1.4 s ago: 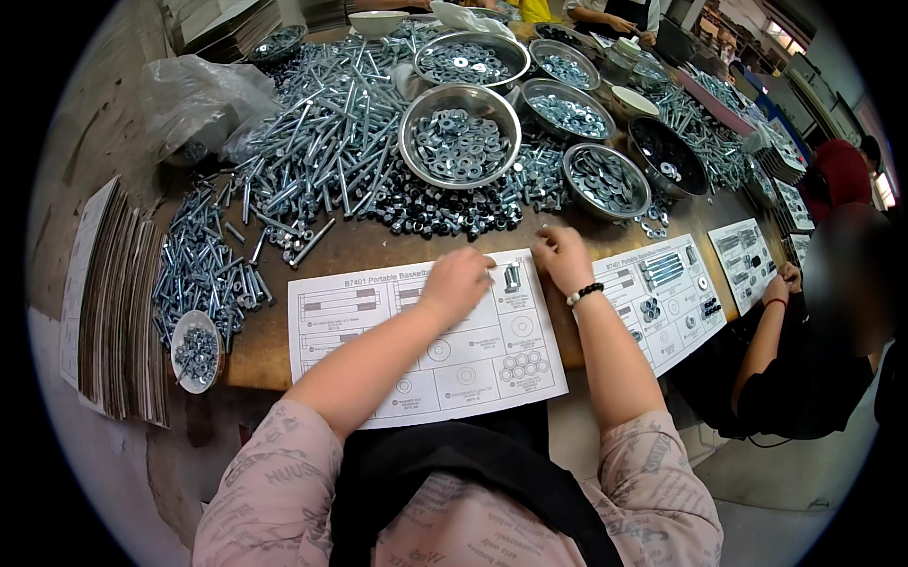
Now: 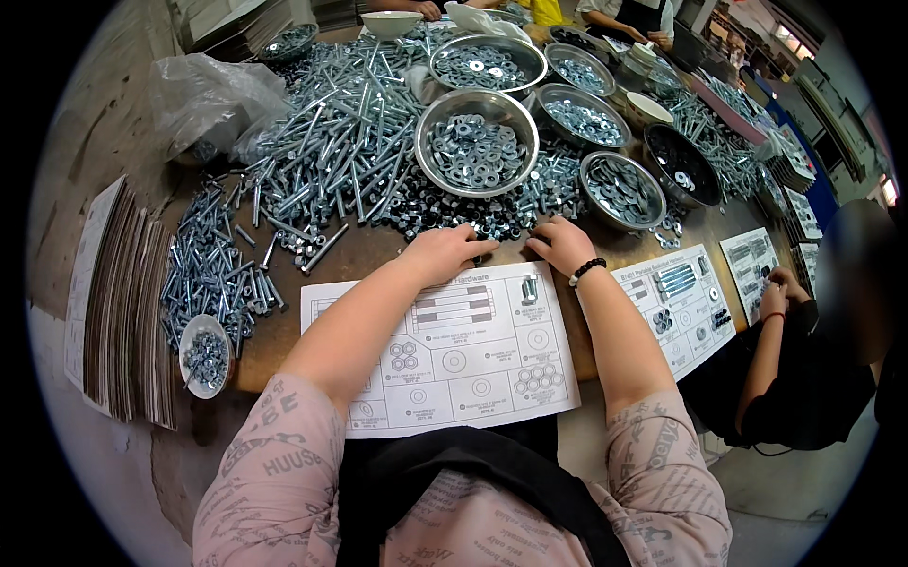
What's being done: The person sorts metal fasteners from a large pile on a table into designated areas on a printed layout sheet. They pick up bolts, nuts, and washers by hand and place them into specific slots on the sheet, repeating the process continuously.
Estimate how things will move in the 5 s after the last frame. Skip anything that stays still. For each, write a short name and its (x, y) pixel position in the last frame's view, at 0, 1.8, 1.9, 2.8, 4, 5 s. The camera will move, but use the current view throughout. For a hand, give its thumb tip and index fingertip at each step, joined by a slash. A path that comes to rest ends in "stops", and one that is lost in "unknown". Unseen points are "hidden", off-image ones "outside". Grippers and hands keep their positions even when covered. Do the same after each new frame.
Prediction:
black-topped lock nuts: hidden (516, 372) (519, 374) (528, 389) stops
black-topped lock nuts: hidden hidden hidden (449, 236) (524, 347) (532, 377)
left hand: (474, 266)/(490, 249) (509, 378)/(518, 365) (511, 379)/(521, 367) (439, 252)/(446, 235) (516, 352)/(525, 340) (451, 302)/(460, 290)
right hand: (531, 243)/(535, 236) (556, 394)/(552, 379) (555, 394)/(552, 378) (523, 280)/(523, 269) (565, 370)/(559, 355) (616, 267)/(613, 259)

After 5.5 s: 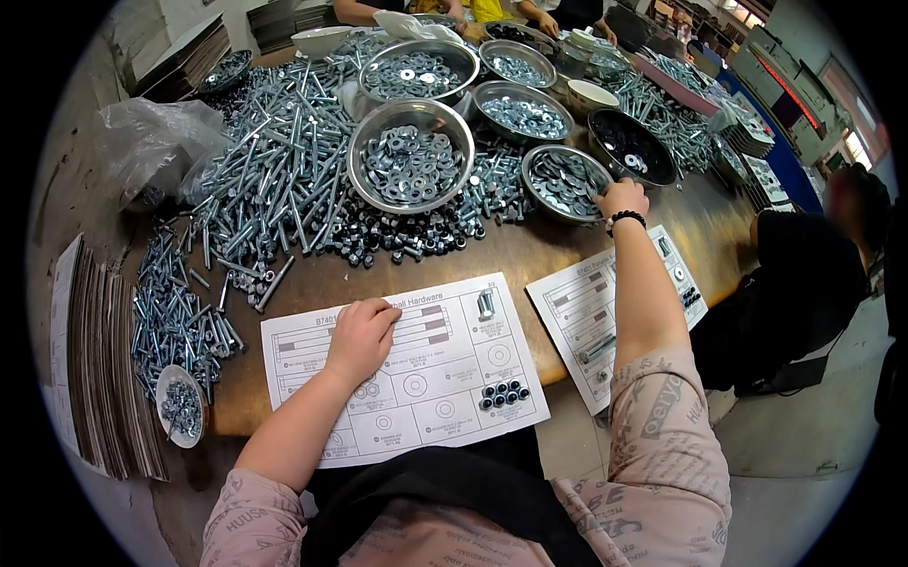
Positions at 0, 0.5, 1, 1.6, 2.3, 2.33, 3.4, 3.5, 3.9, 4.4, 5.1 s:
large flat washer: hidden (601, 195) (592, 197) (498, 354) stops
stack of silver washers: hidden hidden hidden hidden hidden hidden (412, 181) (412, 187) (382, 284) (382, 352) (389, 350)
left hand: (390, 325)/(396, 316) (391, 327)/(396, 318) (391, 323)/(398, 314) (391, 323)/(397, 314) (399, 327)/(395, 299) (399, 327)/(395, 299) (405, 328)/(400, 299) (405, 328)/(400, 298) (402, 342)/(362, 261) (390, 373)/(385, 326) (387, 360)/(387, 344)
right hand: (600, 200)/(606, 194) (599, 197)/(608, 194) (590, 200)/(593, 197) (511, 364)/(508, 349) (485, 322)/(484, 300) (480, 316)/(480, 295) (412, 192)/(411, 179) (408, 186)/(411, 175) (385, 276)/(380, 276) (400, 345)/(381, 341) (411, 341)/(385, 338)

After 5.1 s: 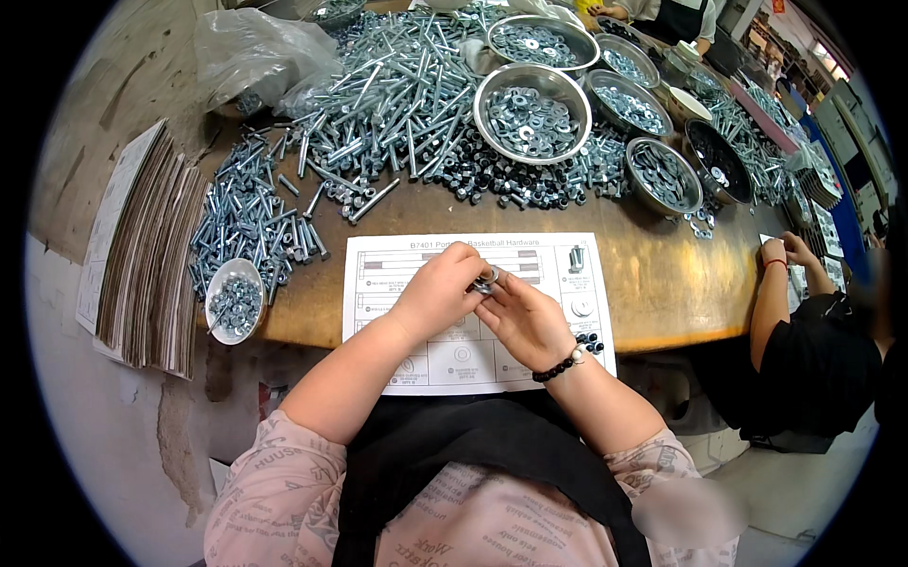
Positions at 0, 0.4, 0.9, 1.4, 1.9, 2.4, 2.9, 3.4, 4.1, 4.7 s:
stack of silver washers: (485, 281) (492, 280) (514, 306) (520, 330) (525, 350) stops
left hand: (480, 291)/(485, 274) (487, 289)/(493, 273) (506, 312)/(526, 291) (520, 354)/(531, 345) (464, 298)/(470, 273) (351, 213)/(331, 182) (388, 228)/(394, 201) stops
right hand: (510, 276)/(483, 269) (507, 279)/(491, 260) (519, 314)/(512, 265) (591, 276)/(585, 252) (539, 265)/(529, 255) (434, 252)/(432, 242) (418, 217)/(413, 201) (401, 210)/(402, 194) (409, 218)/(406, 210) (400, 219)/(412, 195)

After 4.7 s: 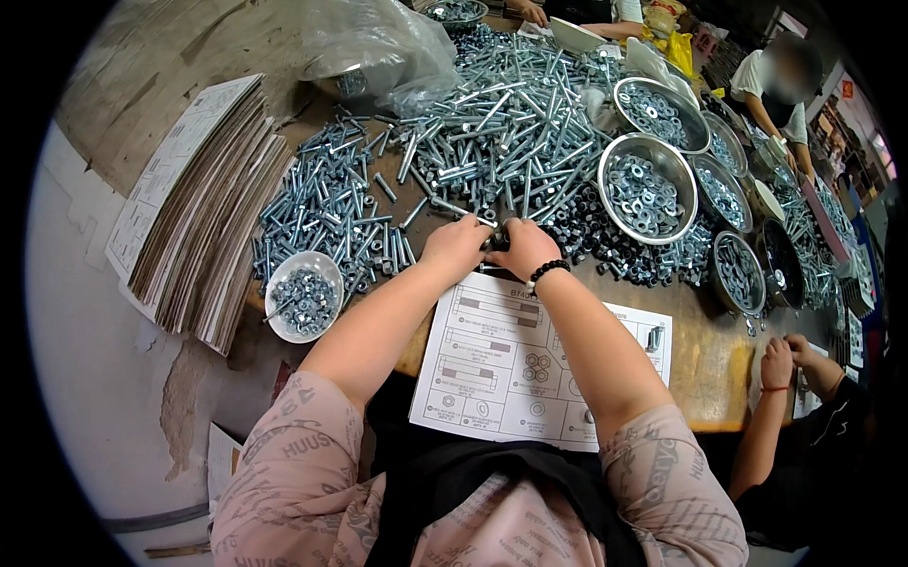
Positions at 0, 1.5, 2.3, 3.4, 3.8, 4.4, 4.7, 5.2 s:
pair of large hex nuts: (487, 244) (535, 376) stops
pair of large hex nuts: (501, 241) (544, 362) stops
bunch of long bolts: hidden hidden hidden (480, 217) (470, 217) (479, 177) (470, 179) (599, 317)
long hex bolts: hidden hidden hidden (508, 199) (545, 197) (621, 262) (642, 292) (653, 322)
left hand: (479, 256)/(486, 236) (518, 320)/(526, 305) (523, 356)/(527, 324) (471, 230)/(464, 219) (448, 236)/(442, 231) (460, 197)/(455, 192) (453, 200)/(443, 196) (561, 316)/(577, 302)
right hand: (496, 256)/(511, 234) (546, 385)/(550, 364) (553, 365)/(555, 337) (507, 208)/(521, 210) (564, 211)/(570, 213) (639, 287)/(647, 292) (658, 310)/(667, 307) (646, 305)/(652, 298)

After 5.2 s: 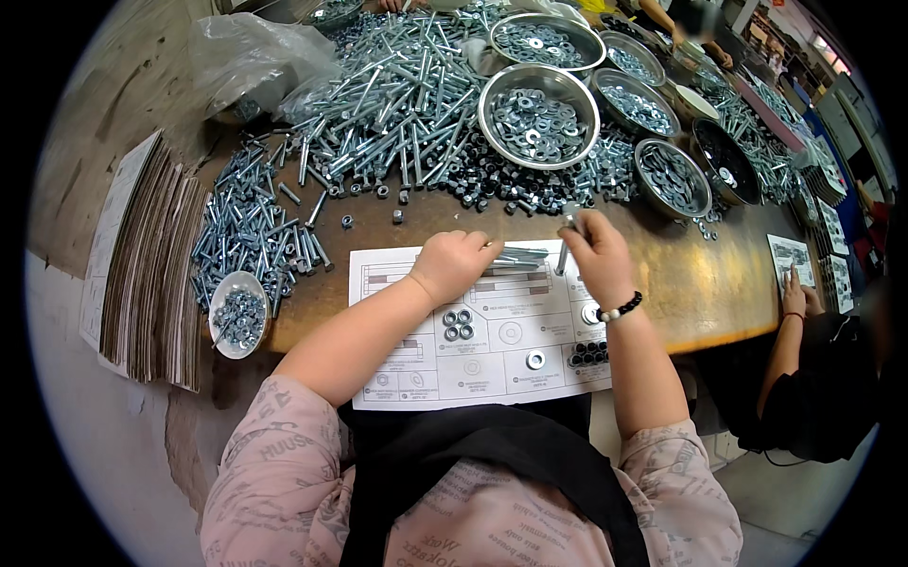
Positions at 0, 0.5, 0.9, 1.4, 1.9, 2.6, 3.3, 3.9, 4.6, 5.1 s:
bunch of long bolts: (514, 258) (495, 276) (506, 265) (518, 269) (520, 270) (512, 268) stops
long hex bolts: (565, 248) (528, 251) (517, 283) (518, 284) (521, 285) (514, 286) stops
medium hex bolt: hidden hidden hidden hidden hidden hidden (325, 201) (376, 271) (395, 344) (398, 345)
medium hex bolt: hidden hidden hidden hidden hidden hidden hidden (407, 280) (398, 352) (398, 354)
left hand: (481, 268)/(494, 249) (470, 296)/(483, 245) (477, 298)/(488, 244) (501, 299)/(497, 258) (512, 299)/(506, 259) (283, 200)/(288, 188) (328, 212)/(318, 207) (381, 281)/(386, 269) (380, 356)/(380, 336) (353, 326)/(346, 308)
right hand: (561, 233)/(569, 225) (521, 250)/(525, 238) (535, 285)/(538, 272) (573, 235)/(549, 227) (548, 246)/(544, 228) (555, 271)/(547, 249) (509, 276)/(497, 257) (411, 303)/(410, 298) (439, 355)/(437, 341) (444, 346)/(434, 328)

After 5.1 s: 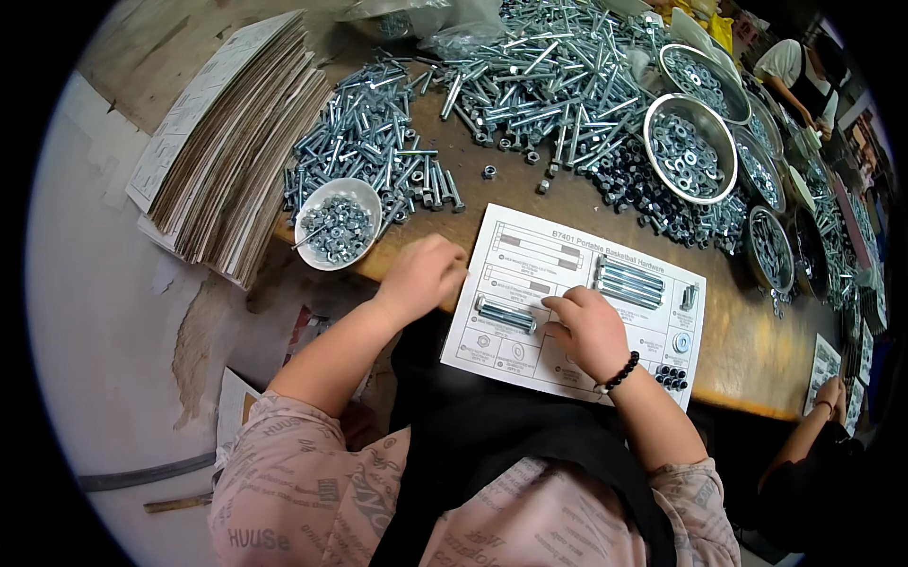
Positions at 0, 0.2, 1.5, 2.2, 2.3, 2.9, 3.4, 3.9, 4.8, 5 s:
printed hardware layout sheet: (577, 312) (577, 312) (577, 312) (577, 312) (577, 312) (573, 317) (576, 315) (587, 315) (726, 358) (732, 361)
silver hex nut: hidden hidden (495, 340) (503, 351) (508, 351) (536, 357) stops
left hand: (461, 278)/(459, 256) (436, 251)/(429, 233) (474, 348)/(481, 332) (471, 351)/(482, 332) (470, 352)/(480, 331) (464, 232)/(467, 211) (475, 220)/(484, 199) (500, 212)/(514, 195) (709, 309)/(708, 274) (720, 313)/(718, 278)
right hand: (551, 327)/(547, 306) (550, 318)/(549, 298) (621, 309)/(625, 292) (663, 327)/(667, 311) (664, 328)/(668, 314) (713, 342)/(714, 336) (675, 407)/(682, 391) (687, 411)/(688, 393) (771, 430)/(772, 427) (777, 426)/(781, 427)

